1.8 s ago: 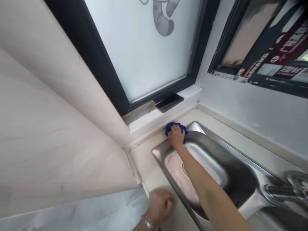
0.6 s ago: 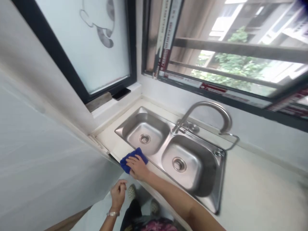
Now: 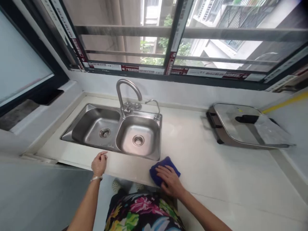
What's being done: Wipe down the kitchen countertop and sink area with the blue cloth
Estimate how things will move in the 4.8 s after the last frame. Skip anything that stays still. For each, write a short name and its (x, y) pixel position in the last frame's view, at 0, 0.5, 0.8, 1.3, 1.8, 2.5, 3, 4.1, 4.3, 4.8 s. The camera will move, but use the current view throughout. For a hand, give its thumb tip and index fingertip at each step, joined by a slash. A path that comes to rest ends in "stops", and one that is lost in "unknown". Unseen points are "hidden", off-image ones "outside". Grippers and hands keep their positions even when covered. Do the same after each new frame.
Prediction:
blue cloth: (165, 171) (176, 171) (172, 161) (169, 135) (169, 114) (169, 129) (172, 140) (151, 111) (151, 111) (159, 112)
right hand: (165, 183)/(156, 176) (171, 178)/(166, 166) (167, 166)/(163, 155) (164, 137)/(163, 129) (164, 115)/(164, 109) (164, 131)/(162, 124) (171, 145)/(165, 136) (148, 112)/(146, 110) (150, 114)/(146, 113) (156, 113)/(154, 111)

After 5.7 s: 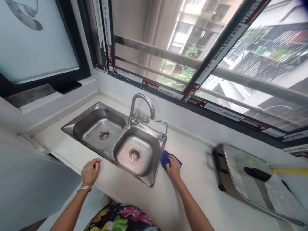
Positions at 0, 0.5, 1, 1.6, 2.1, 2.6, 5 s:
blue cloth: (170, 161) (169, 186) (171, 147) (170, 145) (162, 170) (168, 204) (206, 152)
right hand: (169, 163)/(166, 156) (164, 194)/(162, 179) (166, 149)/(167, 143) (161, 146)/(163, 143) (156, 175)/(156, 167) (166, 220)/(159, 203) (201, 148)/(207, 147)

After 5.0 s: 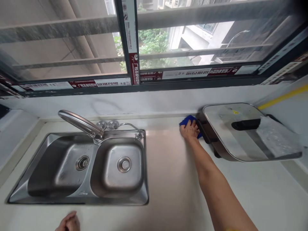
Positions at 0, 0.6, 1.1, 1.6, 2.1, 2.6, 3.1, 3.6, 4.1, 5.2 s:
blue cloth: (191, 126) (164, 127) (155, 160) (173, 216) (192, 229) (169, 172) (163, 164) (163, 193) stops
right hand: (184, 126)/(190, 120) (156, 131)/(157, 123) (151, 169)/(146, 160) outside/(163, 217) outside (165, 182)/(160, 169) (157, 170)/(158, 158) (163, 199)/(166, 186) (162, 188)/(154, 173) (164, 200)/(161, 191)

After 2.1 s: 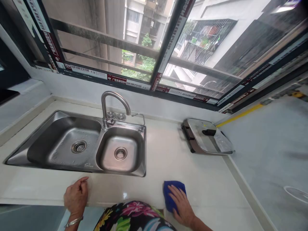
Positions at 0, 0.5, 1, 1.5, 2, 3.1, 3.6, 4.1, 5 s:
blue cloth: (174, 194) (162, 156) (159, 151) (158, 169) (158, 172) (158, 170) (165, 154) (165, 160) (172, 164)
left hand: (82, 182)/(85, 179) (82, 182)/(85, 179) (83, 182)/(87, 179) (86, 182)/(90, 179) (87, 183)/(91, 180) (86, 183)/(89, 180) stops
right hand: (175, 208)/(168, 195) (159, 163)/(156, 154) (154, 155)/(155, 147) (158, 172)/(161, 164) (157, 167)/(151, 156) (158, 174)/(156, 168) (172, 149)/(172, 148) (179, 163)/(180, 163) (177, 173)/(174, 173)

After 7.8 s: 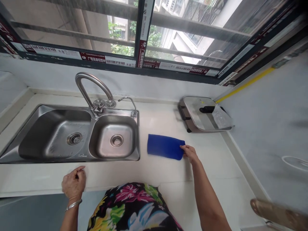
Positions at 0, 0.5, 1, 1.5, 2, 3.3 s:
right hand: (180, 145)/(182, 149) (182, 144)/(185, 145) (183, 142)/(185, 145) (159, 147)/(150, 140) (161, 148)/(160, 145) (163, 141)/(163, 137)

